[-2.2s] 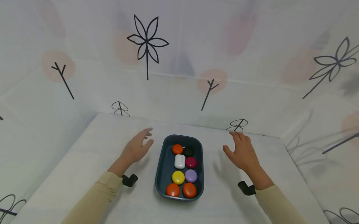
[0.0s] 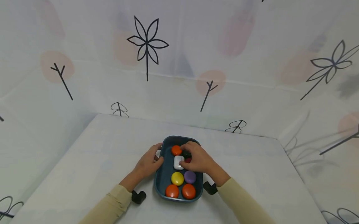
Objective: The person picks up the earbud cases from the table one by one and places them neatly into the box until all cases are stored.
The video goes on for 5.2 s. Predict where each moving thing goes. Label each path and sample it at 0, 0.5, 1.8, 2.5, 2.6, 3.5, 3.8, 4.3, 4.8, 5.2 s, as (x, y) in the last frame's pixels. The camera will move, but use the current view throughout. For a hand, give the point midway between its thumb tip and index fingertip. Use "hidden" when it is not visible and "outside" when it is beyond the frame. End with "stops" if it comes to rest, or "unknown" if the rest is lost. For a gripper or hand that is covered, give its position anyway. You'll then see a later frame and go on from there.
white earbud case: (179, 162) (179, 162) (179, 162) (179, 161) (179, 161) (190, 152) (197, 149) (208, 147) (212, 150) (212, 152)
right hand: (185, 157) (184, 162) (183, 164) (183, 163) (184, 163) (195, 154) (202, 150) (212, 148) (216, 151) (217, 154)

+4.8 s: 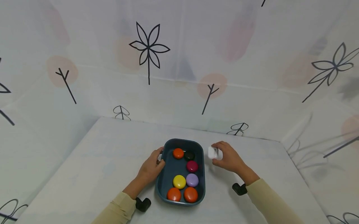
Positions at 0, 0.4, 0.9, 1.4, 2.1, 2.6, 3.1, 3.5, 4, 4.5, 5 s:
right hand: (218, 154) (219, 156) (219, 158) (219, 158) (213, 148) (207, 150) (201, 155) (197, 160) (196, 165) (195, 166) (196, 168)

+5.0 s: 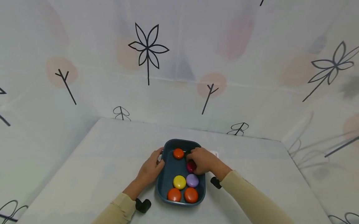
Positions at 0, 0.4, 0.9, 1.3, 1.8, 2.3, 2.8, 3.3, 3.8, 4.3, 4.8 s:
round magenta case: (192, 167) (192, 166) (192, 167) (191, 166) (191, 164) (198, 155) (208, 152) (218, 151) (223, 154) (224, 156) (224, 158)
right hand: (196, 168) (195, 169) (195, 169) (194, 169) (194, 166) (202, 157) (212, 154) (223, 153) (228, 156) (228, 158) (228, 160)

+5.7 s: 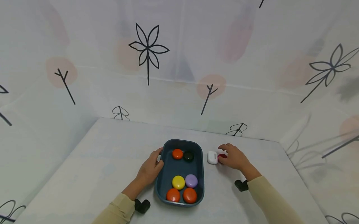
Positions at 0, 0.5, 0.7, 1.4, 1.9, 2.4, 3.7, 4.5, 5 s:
round orange case: (178, 154) (178, 154) (178, 154) (178, 154) (178, 154) (177, 154) (176, 153) (178, 152) (185, 148)
right hand: (224, 154) (215, 145) (209, 143) (189, 143) (183, 148) (180, 152) (181, 154) (181, 153) (189, 151)

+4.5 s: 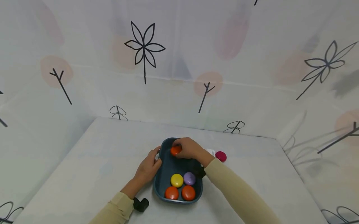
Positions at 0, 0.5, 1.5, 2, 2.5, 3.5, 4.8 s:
round orange case: (176, 151) (183, 147) (200, 145) (210, 145) (222, 148) (231, 153) (231, 156)
right hand: (179, 152) (186, 149) (203, 147) (214, 147) (226, 150) (236, 157) (234, 155)

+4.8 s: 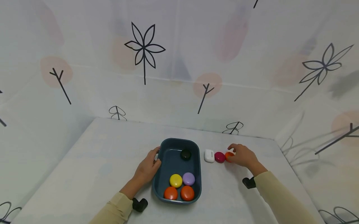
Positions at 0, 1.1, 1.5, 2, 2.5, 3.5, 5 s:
right hand: (233, 156) (210, 148) (201, 148) (193, 153) (189, 156) stops

